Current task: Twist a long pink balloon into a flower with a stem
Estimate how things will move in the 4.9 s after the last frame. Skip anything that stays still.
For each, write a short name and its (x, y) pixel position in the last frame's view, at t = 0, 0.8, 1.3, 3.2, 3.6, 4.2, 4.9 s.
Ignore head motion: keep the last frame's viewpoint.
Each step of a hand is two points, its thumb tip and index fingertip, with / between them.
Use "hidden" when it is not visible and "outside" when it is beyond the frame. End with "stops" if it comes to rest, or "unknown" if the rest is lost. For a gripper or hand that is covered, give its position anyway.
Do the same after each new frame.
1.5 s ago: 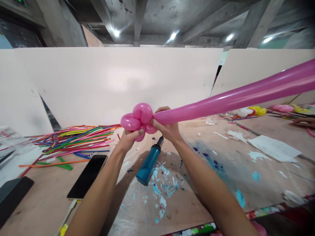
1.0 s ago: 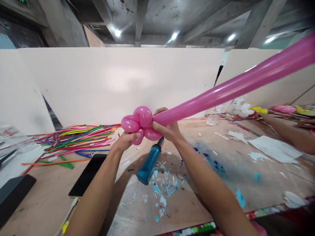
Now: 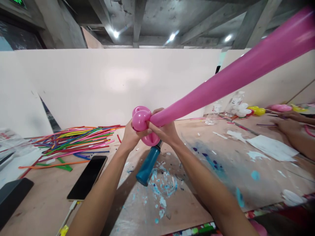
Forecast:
left hand: (150, 130)/(146, 118) (147, 133)/(141, 117) (145, 121)/(146, 115) (142, 129)/(144, 124) (143, 128)/(145, 124) (138, 132)/(141, 129) (140, 136)/(141, 124)
right hand: (147, 123)/(152, 116) (150, 115)/(151, 118) (154, 118)/(160, 113) (147, 134)/(148, 125) (148, 131)/(151, 129) (146, 128)/(145, 118) (149, 125)/(147, 123)

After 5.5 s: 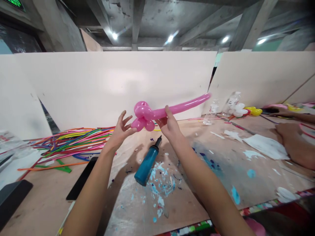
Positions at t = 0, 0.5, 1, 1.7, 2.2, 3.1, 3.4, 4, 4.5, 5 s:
long pink twisting balloon: (154, 115) (143, 115) (142, 118) (141, 120) (141, 118) (139, 111) (140, 113) (142, 115) (142, 107) (142, 110)
left hand: (137, 130)/(127, 110) (141, 127)/(140, 117) (143, 129)/(139, 120) (137, 132)/(138, 128) (137, 129)/(136, 119) (147, 120)/(145, 113) (148, 123)/(147, 117) (142, 123)/(141, 119) (137, 118)/(135, 110) (145, 125)/(131, 109)
right hand: (165, 105)/(164, 111) (159, 110)/(154, 126) (149, 123)/(147, 120) (147, 130)/(146, 120) (148, 126)/(150, 110) (147, 120)/(157, 106) (149, 122)/(151, 109) (149, 127)/(150, 109) (142, 125)/(151, 108) (146, 127)/(155, 106)

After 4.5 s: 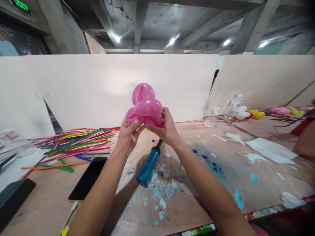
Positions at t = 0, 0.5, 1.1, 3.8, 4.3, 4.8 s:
long pink twisting balloon: (145, 108) (145, 112) (148, 125) (144, 122) (147, 125) (144, 126)
left hand: (140, 119)/(138, 111) (148, 126)/(135, 110) (147, 136)/(147, 124) (142, 127)/(132, 111) (144, 127)/(142, 124) (137, 121)/(138, 125)
right hand: (146, 126)/(154, 110) (149, 128)/(159, 108) (148, 136)/(152, 123) (152, 115)/(148, 116) (150, 126)/(147, 122) (148, 135)/(148, 111)

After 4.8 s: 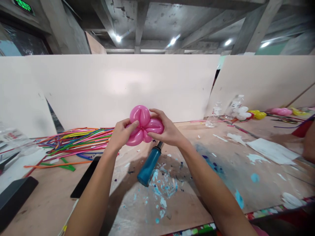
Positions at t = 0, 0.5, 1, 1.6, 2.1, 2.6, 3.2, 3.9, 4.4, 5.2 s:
left hand: (139, 121)/(139, 124) (144, 125)/(141, 123) (144, 123)/(140, 123) (142, 121)/(139, 124) (142, 122)/(131, 113) (151, 136)/(151, 120) (144, 127)/(140, 117) (146, 132)/(148, 121) (144, 133)/(149, 122) (141, 120)/(140, 121)
right hand: (149, 134)/(149, 111) (149, 136)/(147, 114) (150, 126)/(149, 119) (149, 128)/(149, 118) (148, 126)/(151, 117) (152, 120)/(150, 118) (144, 132)/(143, 125) (150, 130)/(148, 130) (145, 129)/(145, 128) (151, 120)/(151, 116)

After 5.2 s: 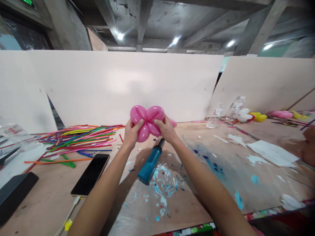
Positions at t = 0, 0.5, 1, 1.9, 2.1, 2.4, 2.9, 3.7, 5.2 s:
long pink twisting balloon: (148, 121) (150, 120) (149, 120) (154, 106) (157, 108) (158, 112) (159, 115) (164, 98) (127, 114)
left hand: (143, 119)/(142, 119) (145, 120)/(142, 117) (140, 118)/(140, 116) (149, 127)/(144, 110) (151, 125)/(145, 111) (148, 129)/(152, 113) (143, 127)/(158, 121) (151, 126)/(139, 103) (140, 120)/(138, 119)
right hand: (154, 119)/(153, 115) (158, 113)/(154, 117) (158, 115)/(151, 117) (174, 111)/(170, 103) (165, 113)/(168, 108) (160, 118)/(173, 102) (162, 114)/(167, 108) (181, 104)/(169, 101) (156, 128)/(153, 133)

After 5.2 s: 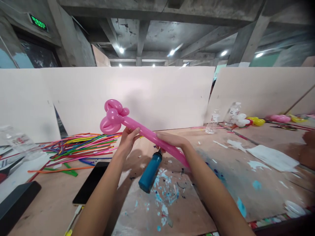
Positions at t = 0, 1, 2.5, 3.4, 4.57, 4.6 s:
long pink twisting balloon: (128, 122) (125, 128) (125, 129) (124, 129) (136, 125) (137, 125)
left hand: (140, 128)/(138, 127) (140, 129)/(133, 133) (130, 123)/(128, 122) (137, 124)/(133, 129) (143, 129)/(143, 132) (144, 129)/(144, 132)
right hand: (155, 135)/(152, 140) (140, 145)/(143, 148) (146, 139)/(147, 137) (142, 143)/(143, 139) (151, 141)/(155, 145) (151, 141)/(155, 145)

